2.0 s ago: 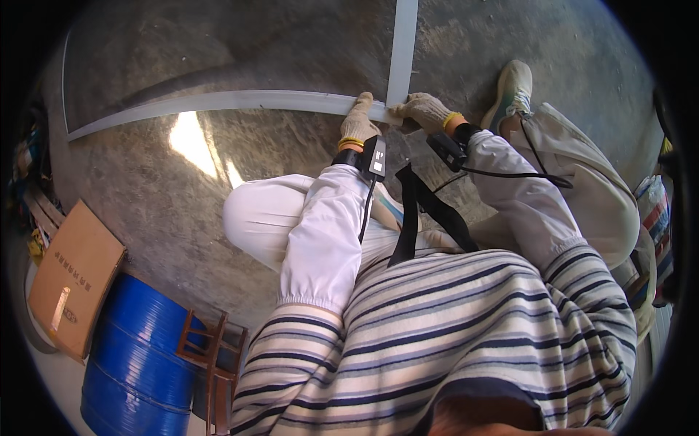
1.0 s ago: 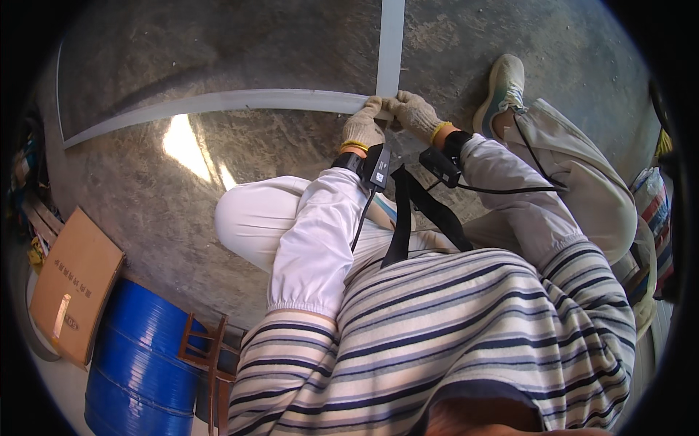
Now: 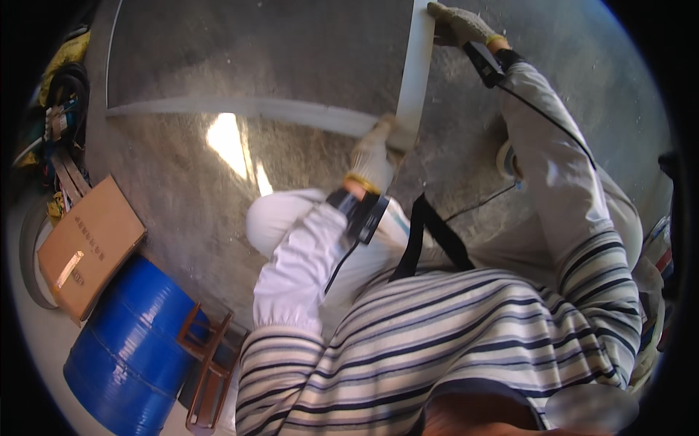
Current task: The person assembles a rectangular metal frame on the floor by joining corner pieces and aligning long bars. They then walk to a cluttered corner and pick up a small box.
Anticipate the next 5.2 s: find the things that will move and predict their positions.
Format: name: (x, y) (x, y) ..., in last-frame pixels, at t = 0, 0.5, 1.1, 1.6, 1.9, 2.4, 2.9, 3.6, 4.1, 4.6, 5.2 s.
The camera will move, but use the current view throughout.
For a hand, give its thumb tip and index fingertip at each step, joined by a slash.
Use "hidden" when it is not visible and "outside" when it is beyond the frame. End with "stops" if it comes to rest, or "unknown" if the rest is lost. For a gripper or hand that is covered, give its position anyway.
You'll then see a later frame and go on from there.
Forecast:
rectangular aluminum frame with mesh screen: (268, 38) (269, 21) outside outside outside outside outside outside outside outside (279, 13)
left hand: (385, 119)/(393, 118) (383, 131)/(384, 132) (385, 134)/(390, 139) (384, 126)/(379, 130) (336, 126)/(338, 126) (252, 142)/(246, 142) (407, 79)/(413, 87) (353, 84)/(378, 100) (285, 93)/(308, 99) (338, 84)/(346, 90) (373, 90)/(392, 96)
right hand: (431, 2)/(424, 15) (408, 2)/(409, 5) (434, 25)/(434, 17) (461, 28)/(459, 33) (447, 53)/(444, 58) (358, 114)/(359, 127) (496, 73)/(498, 68) (495, 62)/(492, 62) (481, 58)/(478, 59) (478, 51)/(488, 48) (404, 100)/(410, 102)

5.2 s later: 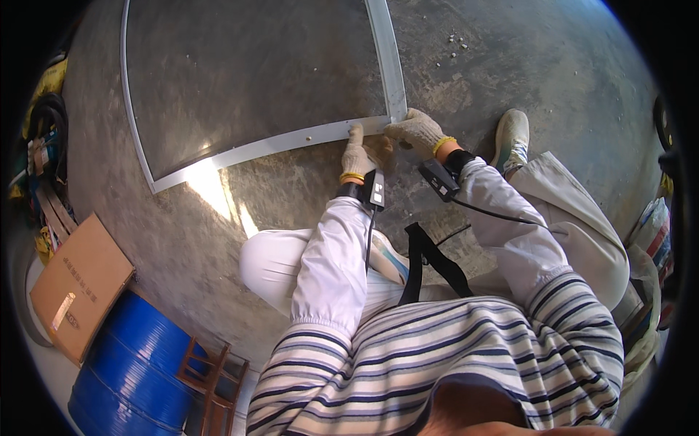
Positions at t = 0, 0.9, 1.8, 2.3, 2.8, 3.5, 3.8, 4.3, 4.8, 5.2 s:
rectangular aluminum frame with mesh screen: (251, 44) (249, 65) (252, 75) (252, 84) (252, 90) (255, 94) (254, 96) (254, 77) outside outside
left hand: (353, 122)/(373, 126) (357, 110)/(367, 112) (355, 109)/(365, 109) (364, 110)/(373, 113) (375, 117)/(378, 116) (363, 121)/(370, 124) (362, 121)/(373, 128) (367, 125)/(378, 127) (371, 121)/(382, 125) (400, 137)/(385, 125)
right hand: (387, 132)/(392, 133) (395, 123)/(398, 120) (397, 130)/(397, 126) (400, 127)/(386, 105) (383, 97)/(397, 102) (377, 105)/(398, 98) (377, 111)/(400, 103) (385, 112)/(409, 111) (388, 141)/(410, 126) (399, 153)/(416, 137)

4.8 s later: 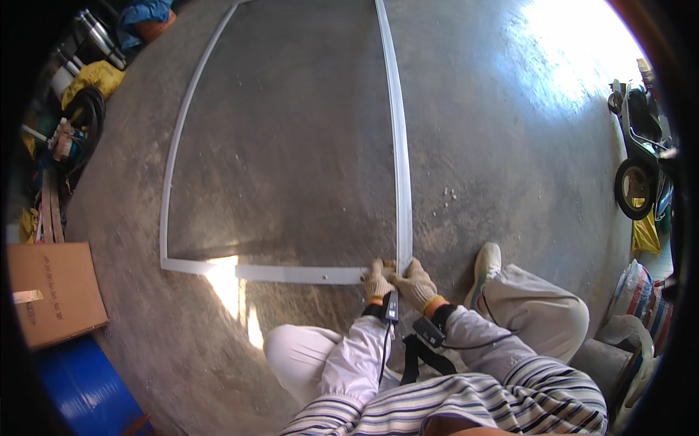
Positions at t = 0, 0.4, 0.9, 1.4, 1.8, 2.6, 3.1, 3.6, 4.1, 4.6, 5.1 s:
rectangular aluminum frame with mesh screen: (293, 109) (295, 103) (303, 170) (300, 197) (299, 215) (302, 219) (304, 218) (307, 220) (311, 218) (296, 207) (293, 194)
left hand: (376, 258)/(383, 262) (394, 273)/(383, 263) (400, 274)/(388, 263) (391, 260)/(392, 263) (391, 258)/(399, 265) (389, 255)/(397, 259) (394, 253)/(403, 259) (401, 255)/(404, 263) (402, 259)/(403, 260) (412, 264)/(418, 260) (412, 264)/(416, 262)
right hand: (393, 273)/(408, 263) (399, 284)/(411, 272) (401, 275)/(409, 266) (406, 275)/(412, 269) (409, 270)/(413, 268) (408, 270)/(417, 267) (412, 269)/(420, 267) (415, 267)/(422, 265) (421, 263)/(424, 260) (416, 265)/(422, 268) (411, 271)/(420, 270)

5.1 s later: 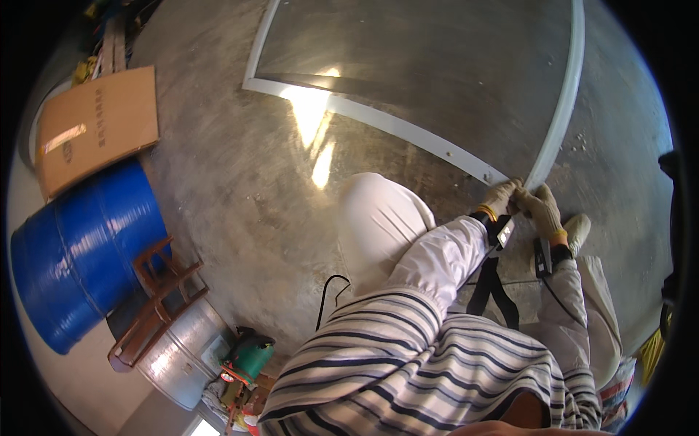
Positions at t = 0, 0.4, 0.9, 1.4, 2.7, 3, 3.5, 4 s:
rectangular aluminum frame with mesh screen: (426, 44) (441, 50) (440, 58) (439, 64) (433, 64) stops
left hand: (515, 180)/(519, 182) (511, 179)/(513, 178) (518, 169)/(521, 171) (513, 167)/(513, 168) (494, 161)/(502, 170) (484, 157)/(495, 168) (486, 158)/(487, 170) (484, 159)/(489, 170)
right hand: (519, 187)/(524, 192) (532, 172)/(524, 172) (522, 165)/(517, 169) (520, 175)/(519, 169) (521, 201)/(516, 169) (530, 174)/(514, 174) (532, 163)/(516, 160) (540, 158)/(527, 154)

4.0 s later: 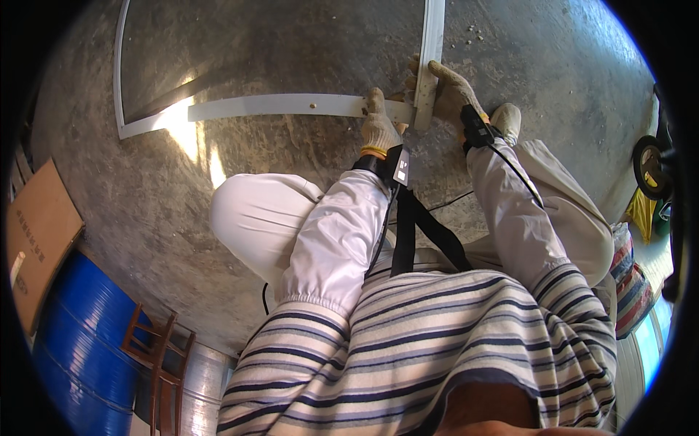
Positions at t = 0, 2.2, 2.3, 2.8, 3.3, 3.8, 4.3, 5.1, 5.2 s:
rectangular aluminum frame with mesh screen: (275, 24) (281, 31) (281, 31) (284, 16) (286, 18) (287, 8) (294, 5) (299, 9) (303, 8)
left hand: (369, 91)/(382, 99) (403, 119)/(391, 95) (402, 123)/(391, 95) (379, 87)/(381, 93) (385, 83)/(390, 91) (384, 84)/(386, 93) (401, 88)/(398, 96) (418, 118)/(403, 109) (413, 100)/(410, 110)
right hand: (430, 64)/(415, 66) (430, 81)/(415, 81) (431, 81)/(413, 80) (426, 83)/(406, 84) (426, 96)/(400, 109) (438, 98)/(407, 114) (449, 104)/(422, 116) (453, 93)/(437, 102) (454, 95)/(439, 111)

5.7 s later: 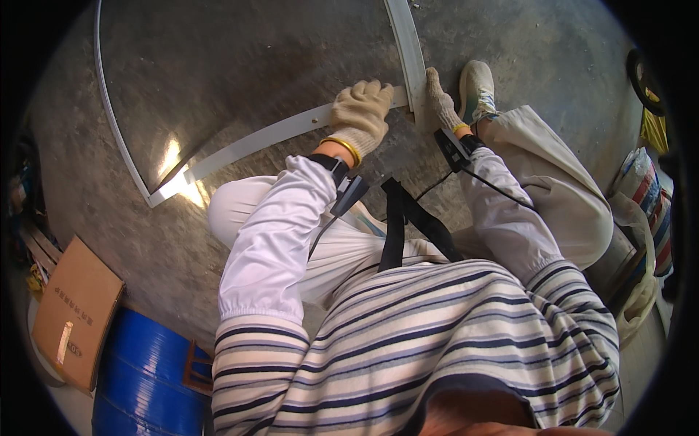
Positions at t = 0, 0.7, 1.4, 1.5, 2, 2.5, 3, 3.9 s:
rectangular aluminum frame with mesh screen: (242, 41) (233, 34) (229, 32) (227, 34) (228, 35) (228, 40) (227, 46) (228, 50)
left hand: (385, 117)/(382, 84) (373, 97)/(374, 89) (406, 138)/(385, 86) (408, 143)/(384, 89) (392, 127)/(381, 100) (374, 126)/(377, 111) (380, 134)/(373, 117) (399, 142)/(379, 122)
right hand: (429, 65)/(419, 90) (408, 76)/(403, 92) (395, 83)/(393, 91) (397, 80)/(394, 91) (397, 75)/(395, 91) (397, 80)/(403, 88) (376, 75)/(387, 81) (378, 74)/(385, 78)

